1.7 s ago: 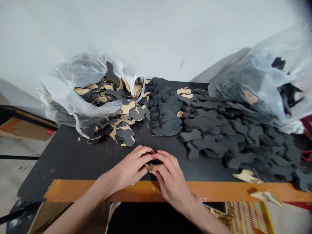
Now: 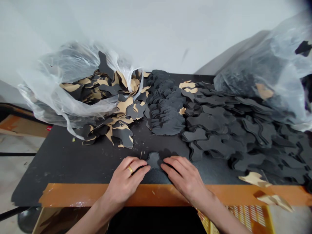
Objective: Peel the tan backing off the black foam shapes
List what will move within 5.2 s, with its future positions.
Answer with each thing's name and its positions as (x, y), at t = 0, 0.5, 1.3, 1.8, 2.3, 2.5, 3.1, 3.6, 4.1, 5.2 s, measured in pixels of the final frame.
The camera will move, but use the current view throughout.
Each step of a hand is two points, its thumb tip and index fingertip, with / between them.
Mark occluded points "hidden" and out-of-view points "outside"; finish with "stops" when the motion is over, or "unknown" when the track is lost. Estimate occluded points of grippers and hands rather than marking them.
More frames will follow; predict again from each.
black foam shape with tan backing: (154, 161) (154, 161) (160, 165) (152, 166) (196, 144) (217, 146) hidden hidden hidden hidden
thin black fabric cutout: hidden hidden hidden hidden hidden hidden hidden (167, 132) (173, 144) (163, 170)
left hand: (144, 170)/(151, 166) (142, 171)/(150, 168) (149, 169)/(159, 156) (145, 173)/(154, 154) (160, 141)/(163, 136) (166, 133)/(172, 126) (161, 130)/(168, 125) (156, 133)/(163, 124) (158, 150)/(166, 142) (139, 106)/(140, 107)
right hand: (169, 171)/(161, 166) (170, 173)/(162, 166) (165, 167)/(165, 171) (169, 170)/(157, 164) (207, 150)/(209, 139) (239, 141)/(253, 126) (191, 150)/(186, 143) (180, 147)/(175, 143) (182, 152)/(181, 141) (168, 162)/(164, 160)

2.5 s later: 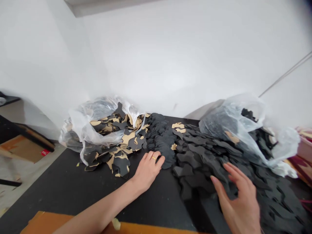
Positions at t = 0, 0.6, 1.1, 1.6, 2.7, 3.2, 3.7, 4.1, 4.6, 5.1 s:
black foam shape with tan backing: hidden hidden hidden hidden hidden (149, 185) (150, 198) (151, 204) (151, 206) (153, 210)
thin black fabric cutout: hidden hidden (160, 164) (163, 175) (154, 204) (153, 207) (153, 207) hidden hidden hidden
left hand: (159, 165)/(164, 159) (156, 162)/(161, 158) (151, 164)/(157, 157) (151, 181)/(158, 172) (140, 139)/(141, 140) (151, 177)/(150, 171) (148, 194)/(145, 202) (149, 201)/(147, 208) (148, 202)/(146, 207) (152, 210)/(151, 213)
right hand: (213, 176)/(221, 164) (179, 183)/(175, 176) (171, 181)/(166, 175) (171, 185)/(171, 173) (159, 196)/(156, 194) (162, 191)/(162, 178) (159, 194)/(160, 192) (160, 197)/(160, 196) (160, 200)/(160, 199) (166, 211)/(157, 204)

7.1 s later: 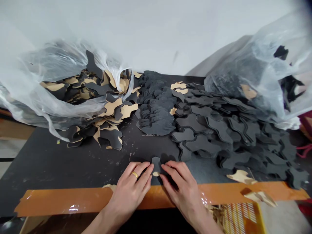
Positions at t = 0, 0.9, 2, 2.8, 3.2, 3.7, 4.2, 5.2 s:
black foam shape with tan backing: (156, 166) (156, 165) (157, 167) (159, 167) (158, 166) (155, 166) (158, 174) (159, 169)
left hand: (148, 174)/(155, 166) (148, 173)/(155, 165) (150, 173)/(152, 174) (149, 172)/(154, 170) (147, 169)/(156, 164) (147, 173)/(156, 162) (149, 175)/(156, 169) (144, 167)/(154, 162)
right hand: (165, 174)/(161, 166) (165, 173)/(161, 165) (165, 173)/(161, 165) (171, 169)/(166, 166) (165, 177)/(159, 173) (163, 173)/(156, 175) (172, 179)/(164, 173) (171, 168)/(170, 173)

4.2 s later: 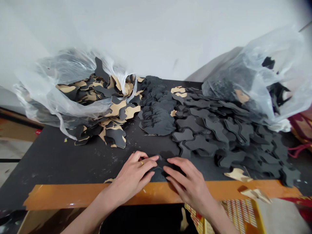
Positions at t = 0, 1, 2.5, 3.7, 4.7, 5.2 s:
black foam shape with tan backing: hidden hidden (120, 143) (150, 185) (155, 184) (159, 182)
thin black fabric cutout: hidden hidden (154, 139) (150, 153) stops
left hand: (152, 171)/(159, 166) (147, 163)/(157, 158) (120, 141)/(118, 131) (147, 181)/(151, 184) (152, 181)/(152, 187) (149, 159)/(151, 149)
right hand: (173, 175)/(166, 169) (173, 164)/(172, 169) (165, 144)/(164, 145) (156, 179)/(154, 182) (169, 186)/(157, 190) (175, 182)/(169, 183)

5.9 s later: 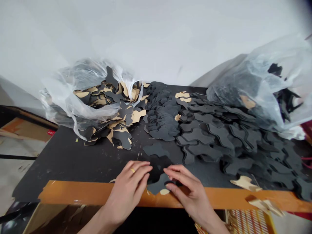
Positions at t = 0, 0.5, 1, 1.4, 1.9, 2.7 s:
black foam shape with tan backing: (161, 185) (160, 176) (159, 173) stops
left hand: (145, 175)/(152, 171) (153, 184)/(157, 178) (153, 178)/(158, 174) (153, 178)/(159, 173) (152, 177)/(158, 173) (151, 177)/(156, 173)
right hand: (169, 183)/(164, 173) (164, 176)/(162, 167) (166, 182)/(162, 175) stops

